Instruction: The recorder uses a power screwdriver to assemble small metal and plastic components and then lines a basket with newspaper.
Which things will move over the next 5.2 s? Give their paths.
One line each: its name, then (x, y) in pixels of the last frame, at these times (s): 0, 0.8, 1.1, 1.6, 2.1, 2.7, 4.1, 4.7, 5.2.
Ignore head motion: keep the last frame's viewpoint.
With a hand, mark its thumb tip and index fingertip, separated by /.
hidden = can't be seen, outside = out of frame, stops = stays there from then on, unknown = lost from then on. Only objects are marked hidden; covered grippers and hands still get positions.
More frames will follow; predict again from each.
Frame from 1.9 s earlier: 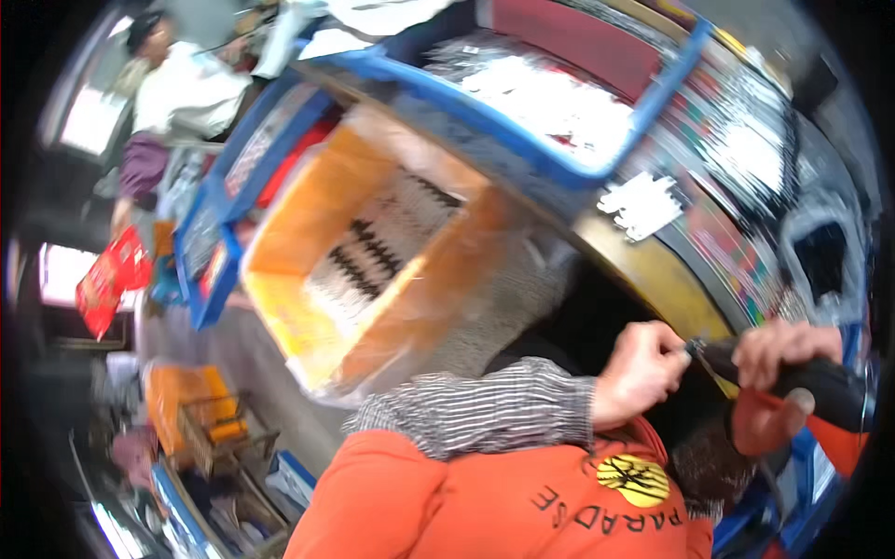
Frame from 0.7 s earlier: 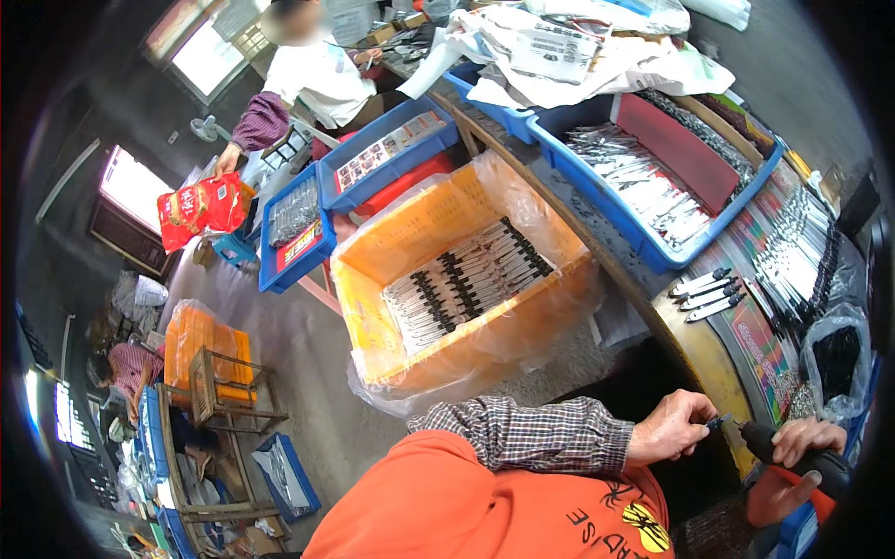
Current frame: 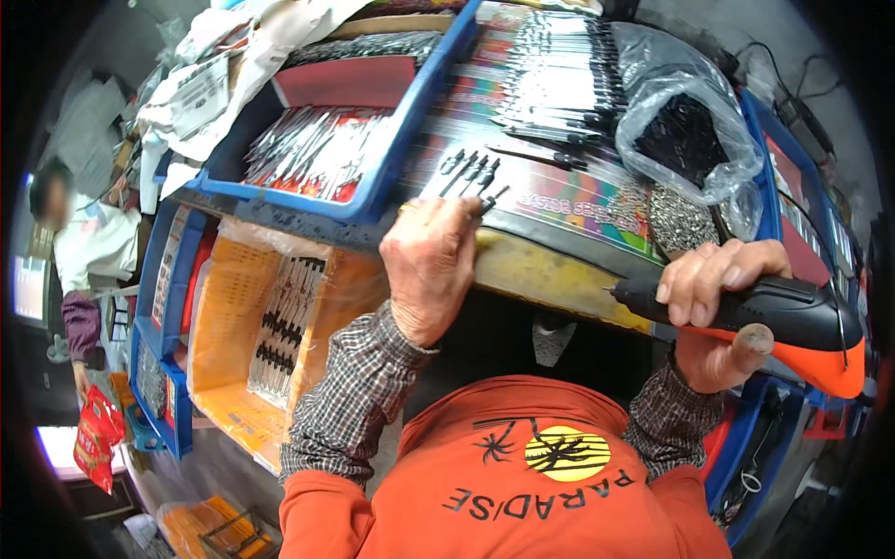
black and orange power screwdriver: (755, 314) (760, 304) (767, 299) (771, 292) (753, 265) (735, 246) (736, 263) stops
silver drawing compass with black head: (478, 210) (440, 157) hidden hidden hidden hidden hidden hidden hidden
silver drawing compass with black head: (538, 157) (538, 157) (538, 157) (561, 169) (572, 138) (543, 221) (575, 264) (559, 262) (561, 262)
left hand: (468, 219)/(473, 202) (440, 174)/(453, 153) (521, 170)/(527, 157) (546, 168)/(546, 165) (566, 145)/(572, 128) (558, 225)/(561, 205) (549, 274)/(578, 248) stops
right hand: (760, 350)/(740, 260) (753, 329)/(739, 256) (751, 317)/(743, 254) (773, 305)/(740, 249) (756, 256)/(725, 212) (747, 236)/(718, 199) (806, 297)/(748, 220) stops

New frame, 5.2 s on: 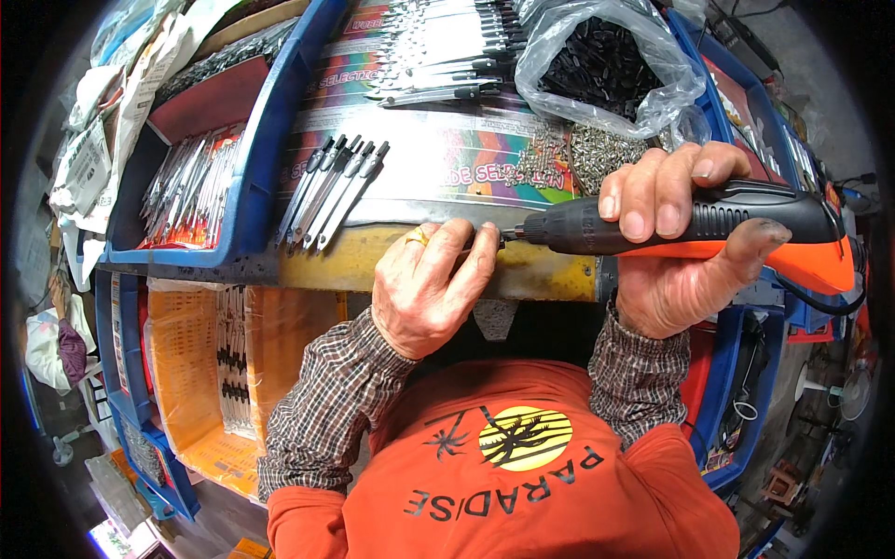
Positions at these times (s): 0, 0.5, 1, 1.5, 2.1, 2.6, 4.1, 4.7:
silver drawing compass with black head: (475, 243) (491, 244) stops
right hand: (795, 264)/(711, 164) (788, 258)/(702, 167) (787, 264)/(704, 169) (795, 256)/(713, 165) (788, 259)/(705, 168) (797, 239)/(717, 159) (798, 262)/(718, 171) (789, 274)/(710, 181)

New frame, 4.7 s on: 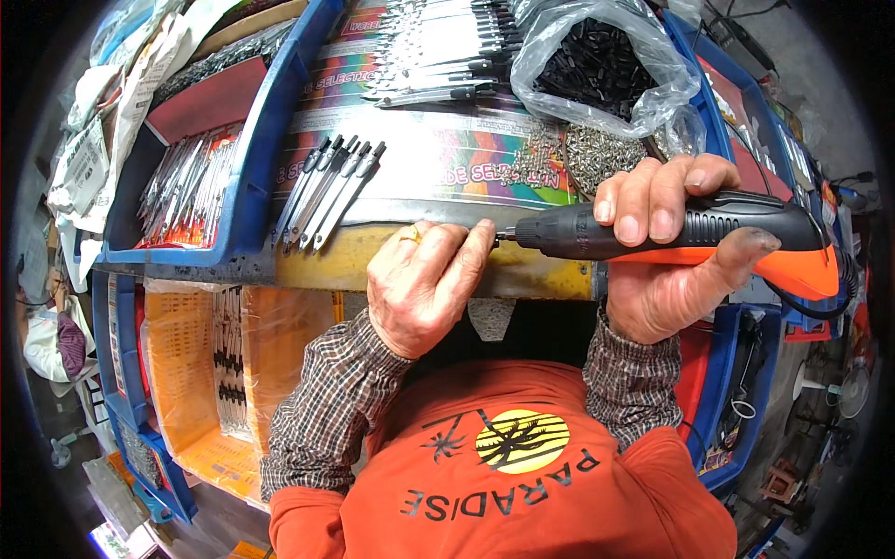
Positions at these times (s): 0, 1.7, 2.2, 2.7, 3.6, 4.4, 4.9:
black and orange power screwdriver: (678, 231) (685, 233) (687, 235) (688, 234) (690, 234) (694, 292) (664, 313)
silver drawing compass with black head: (492, 243) (474, 247) (476, 249) (487, 244) (493, 242) (455, 297) (459, 303)
left hand: (461, 251)/(482, 224) (464, 263)/(489, 233) (464, 259)/(484, 235) (465, 262)/(476, 236) (461, 252)/(485, 230) (455, 308)/(459, 288) (460, 313)/(467, 301)

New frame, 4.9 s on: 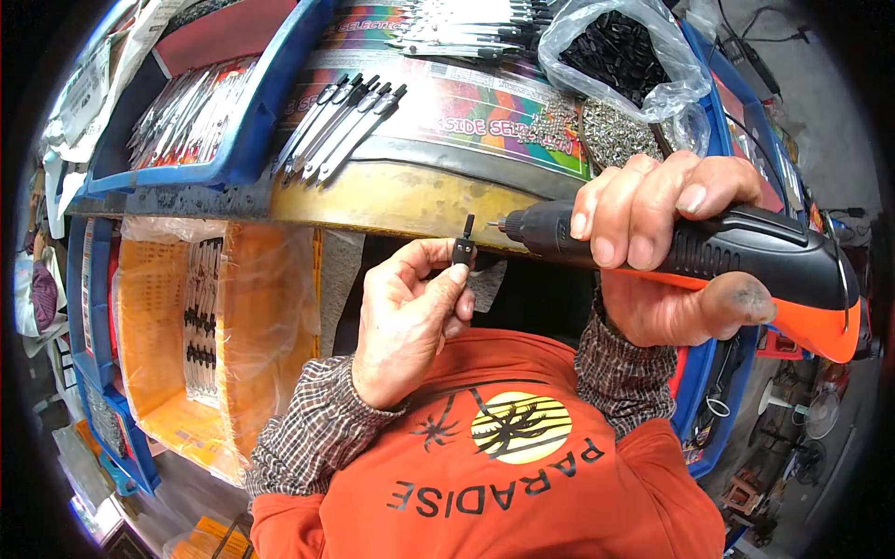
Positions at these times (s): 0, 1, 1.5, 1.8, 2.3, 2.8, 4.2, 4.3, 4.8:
black and orange power screwdriver: (699, 252) (669, 252) (660, 245) (647, 236) hidden hidden (624, 223) (649, 236) (732, 277)
silver drawing compass with black head: (461, 257) (475, 244) (478, 245) (478, 246) (480, 245) (478, 244) (478, 247) (481, 245) (430, 219)
left hand: (463, 266)/(469, 256) (475, 254)/(477, 254) (479, 254)/(480, 254) (481, 255)/(481, 256) (482, 252)/(483, 255) (481, 253)/(481, 256) (481, 254)/(481, 261) (481, 252)/(484, 258) (428, 231)/(424, 206)
right hand: (768, 346)/(699, 199) (742, 353)/(666, 208) (737, 362)/(662, 213) (686, 370)/(611, 195) unknown

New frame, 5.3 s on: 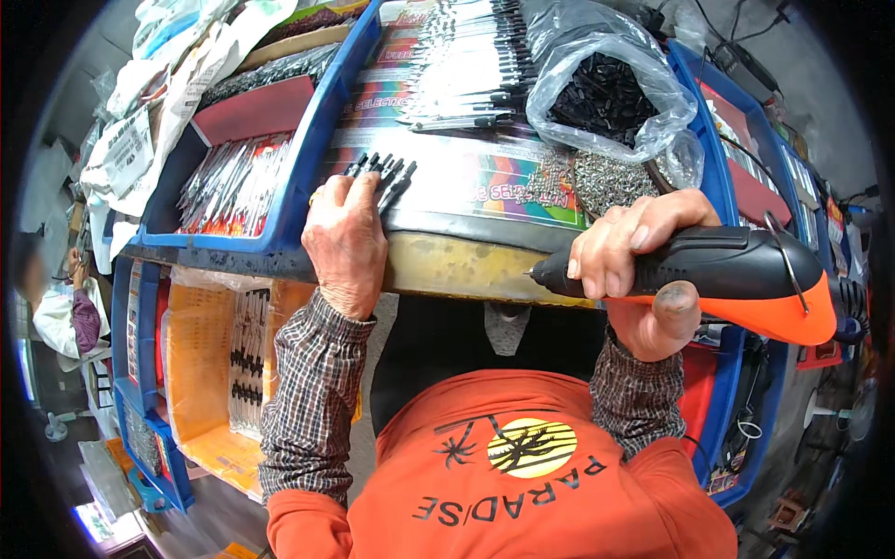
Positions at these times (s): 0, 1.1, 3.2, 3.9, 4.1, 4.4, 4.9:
black and orange power screwdriver: (699, 273) (718, 240) (729, 236) stops
left hand: (367, 198)/(375, 177) (474, 130)/(475, 116) (498, 141)/(512, 129) (516, 146)/(513, 142) stops
right hand: (684, 303)/(647, 227) (696, 255)/(663, 206) (709, 237)/(672, 198) (716, 237)/(675, 197) stops

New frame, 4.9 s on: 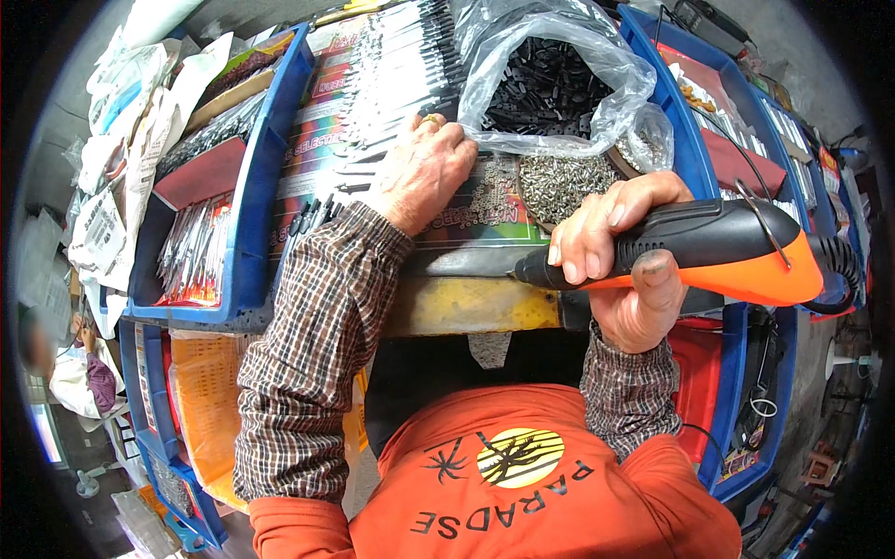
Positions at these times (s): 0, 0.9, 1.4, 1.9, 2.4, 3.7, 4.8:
black and orange power screwdriver: (685, 249) (686, 244) (687, 238) (673, 226) (658, 205) (661, 219) (675, 232)
silver drawing compass with black head: hidden hidden (464, 125) (433, 198) (444, 235) (478, 248) (486, 248)
left hand: (462, 160)/(460, 157) (466, 160)/(466, 153) (466, 135)/(473, 112) (456, 201)/(449, 195) (456, 239)/(456, 220) (474, 260)/(468, 249) (474, 258)/(482, 241)
right hand: (666, 267)/(621, 211) (665, 258)/(622, 204) (672, 249)/(627, 195) (654, 221)/(619, 174) (640, 180)/(609, 153) (692, 216)/(647, 157) (707, 232)/(662, 169)

